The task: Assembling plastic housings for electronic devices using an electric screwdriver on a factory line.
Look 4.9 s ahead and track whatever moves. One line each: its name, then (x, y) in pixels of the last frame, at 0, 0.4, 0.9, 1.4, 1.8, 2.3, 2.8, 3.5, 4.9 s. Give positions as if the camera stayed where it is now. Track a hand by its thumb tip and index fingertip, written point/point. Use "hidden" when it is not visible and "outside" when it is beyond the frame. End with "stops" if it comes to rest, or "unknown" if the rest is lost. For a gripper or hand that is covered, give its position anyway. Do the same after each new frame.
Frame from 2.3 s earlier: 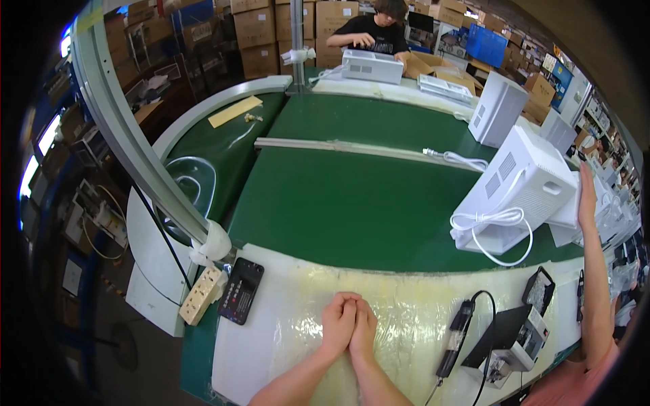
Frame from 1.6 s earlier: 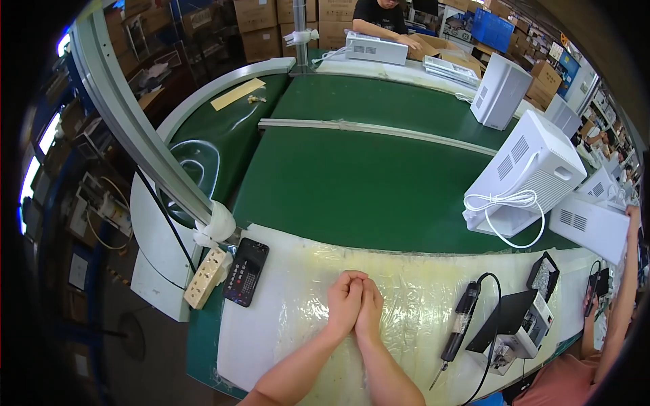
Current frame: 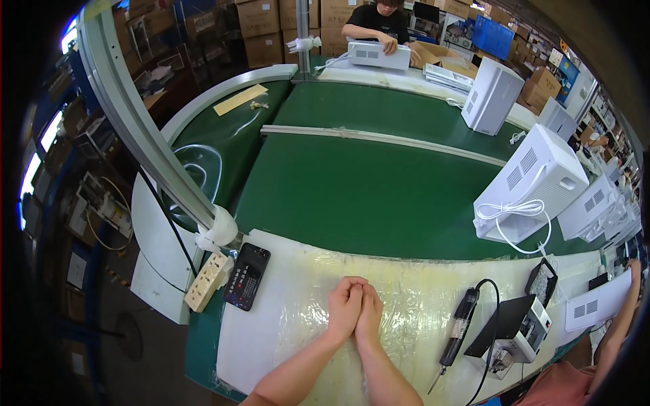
white plastic housing with cord: (379, 55) (379, 55) (379, 55) (379, 55) (379, 55) (379, 55) (379, 55) (419, 140) (320, 329)
right hand: (368, 287)/(353, 288) (369, 288)/(354, 288) (368, 288)/(354, 289) (368, 287)/(354, 289) (367, 287)/(355, 288) (365, 286)/(352, 286) (362, 279)/(352, 274) (344, 279)/(335, 274) (455, 313)/(473, 303)

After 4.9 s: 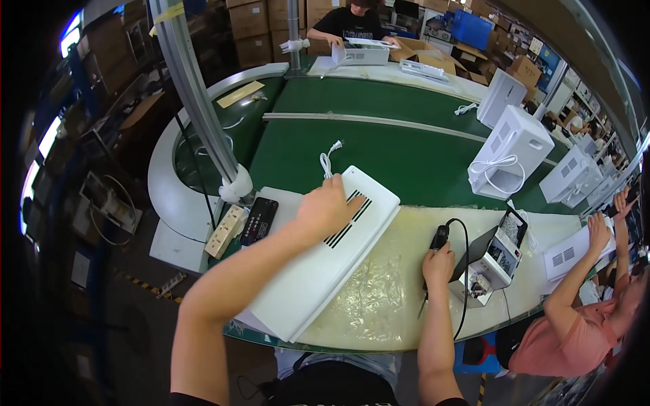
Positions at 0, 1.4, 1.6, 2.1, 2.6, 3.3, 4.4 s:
black electric screwdriver: (435, 259) (519, 224) (482, 170) (459, 166) (452, 160) (526, 281) (322, 198)
white plastic housing with cord: (320, 254) (348, 275) (347, 274) (342, 273) (345, 275) (361, 282) (305, 289)
left hand: (356, 198)/(334, 183) (395, 253)/(385, 225) (397, 254)/(388, 225) (399, 255)/(387, 226) (399, 257)/(386, 227) (362, 259)/(366, 226) (339, 278)/(338, 249)
right hand: (432, 252)/(447, 244) (538, 206)/(559, 182) (501, 142)/(520, 127) (467, 145)/(491, 124) (451, 142)/(467, 130) (530, 268)/(546, 270) (335, 178)/(377, 119)

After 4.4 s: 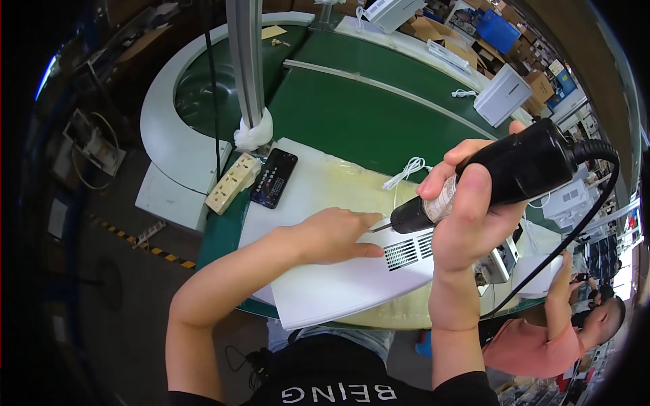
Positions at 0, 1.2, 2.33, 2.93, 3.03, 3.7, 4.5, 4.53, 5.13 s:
black electric screwdriver: (472, 185) (540, 288) (619, 153) (594, 121) (595, 123) (546, 274) (529, 280) (540, 283) (600, 100)
white plastic housing with cord: (361, 269) (337, 257) (455, 228) (454, 228) (455, 229) (450, 218) (452, 215) (455, 218) (446, 227)
left hand: (379, 255)/(374, 222) (228, 235)/(259, 240) (492, 209)/(474, 170) (491, 214)/(475, 168) (489, 216)/(474, 168) (429, 185)/(407, 128) (407, 181)/(386, 137) (409, 186)/(392, 141) (415, 197)/(411, 157)
right hand: (476, 164)/(511, 118) (550, 277)/(559, 279) unknown

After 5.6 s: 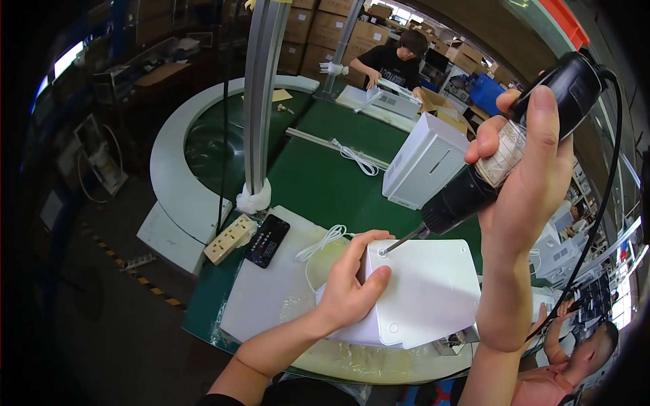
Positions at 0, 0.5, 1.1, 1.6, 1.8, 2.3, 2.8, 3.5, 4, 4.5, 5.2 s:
black electric screwdriver: (506, 152) (492, 150) (524, 350) (497, 342) (506, 348) (526, 294) (466, 215) (444, 207) (514, 320) (494, 336) (442, 283)
white plastic housing with cord: (411, 294) (411, 292) (357, 284) (350, 300) (389, 292) (382, 285) (373, 296) (374, 298) (390, 284) (391, 285) (385, 291)
left hand: (388, 269)/(385, 237) (385, 267)/(383, 235) (320, 278)/(327, 285) (274, 280)/(285, 284) (355, 251)/(340, 261) (395, 270)/(382, 244) (388, 277)/(373, 250) (391, 279)/(374, 251) (303, 326)/(305, 314) (319, 304)/(316, 286) (337, 306)/(336, 291)
right hand: (552, 91)/(515, 99) (541, 84)/(502, 91) (551, 346)/(554, 341) (501, 334)/(516, 334) (518, 339)/(531, 331) (551, 283)/(561, 272) (467, 200)/(478, 196) (437, 191)/(449, 186) (529, 311)/(548, 301) (502, 327)/(512, 328) (470, 285)/(494, 226)

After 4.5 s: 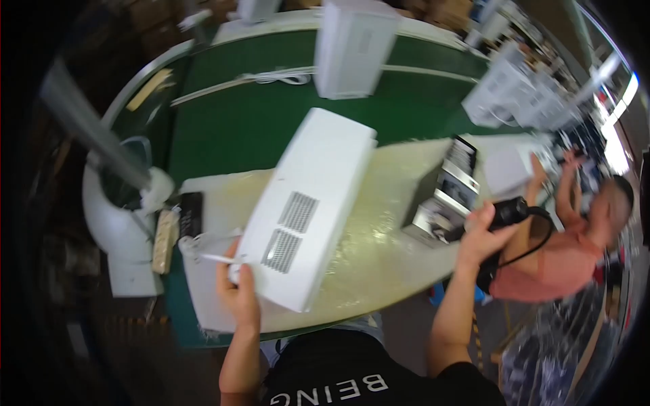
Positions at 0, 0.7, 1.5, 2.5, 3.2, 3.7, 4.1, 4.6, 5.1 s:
black electric screwdriver: (485, 220) (239, 227) (181, 221) (483, 225) (221, 274) (182, 265) (170, 262) (435, 224) (413, 236)
white plastic housing with cord: (305, 208) (303, 217) (298, 224) (305, 213) (305, 218) (304, 219) (302, 219) (314, 213) (286, 202)
left hand: (244, 264)/(238, 244) (264, 257)/(255, 240) (266, 258)/(258, 241) (262, 280)/(238, 255) (285, 273)/(257, 250) (287, 273)/(257, 251) (287, 275)/(258, 253) (293, 286)/(264, 253) (283, 288)/(262, 268)
right hand: (491, 206)/(506, 204) (209, 248)/(296, 62) (148, 255)/(202, 102) (487, 210)/(512, 205) (166, 333)/(263, 95) (134, 300)/(206, 110) (133, 292)/(187, 129) (530, 203)/(497, 91) (426, 218)/(407, 203)

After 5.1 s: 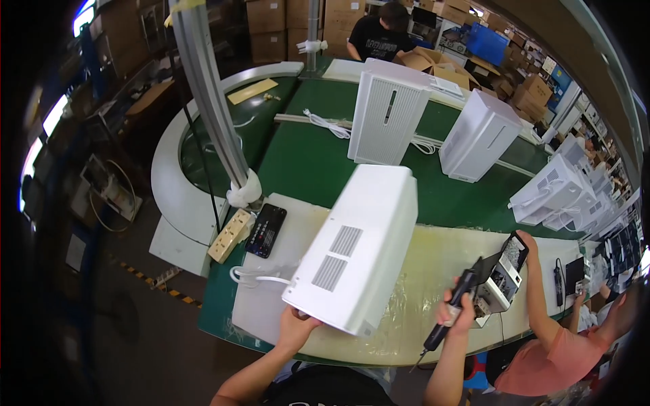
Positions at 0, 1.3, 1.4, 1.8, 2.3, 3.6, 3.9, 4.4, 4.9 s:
black electric screwdriver: (452, 308) (401, 310) (401, 309) (394, 308) (402, 310) (402, 316) (472, 342) (526, 310) (538, 306)
white plastic housing with cord: (353, 249) (323, 135) (321, 134) (309, 116) (363, 122) stops
white plastic housing with cord: (388, 114) (388, 114) (388, 114) (388, 114) (388, 114) (396, 208) (378, 252) (326, 262) (350, 280)
left hand: (323, 320)/(311, 297) (314, 87)/(310, 89) (312, 82)/(309, 85) (310, 74)/(305, 76) (366, 93)/(358, 79) (387, 193)/(368, 208) (293, 259)/(306, 280) (260, 236)/(270, 254) (403, 251)/(390, 209)
right hand: (468, 295)/(456, 278) (407, 294)/(394, 284) (407, 294)/(395, 284) (400, 290)/(385, 281) (409, 294)/(394, 285) (408, 305)/(394, 291) (471, 356)/(463, 327) (531, 302)/(552, 300) (559, 300)/(576, 277)

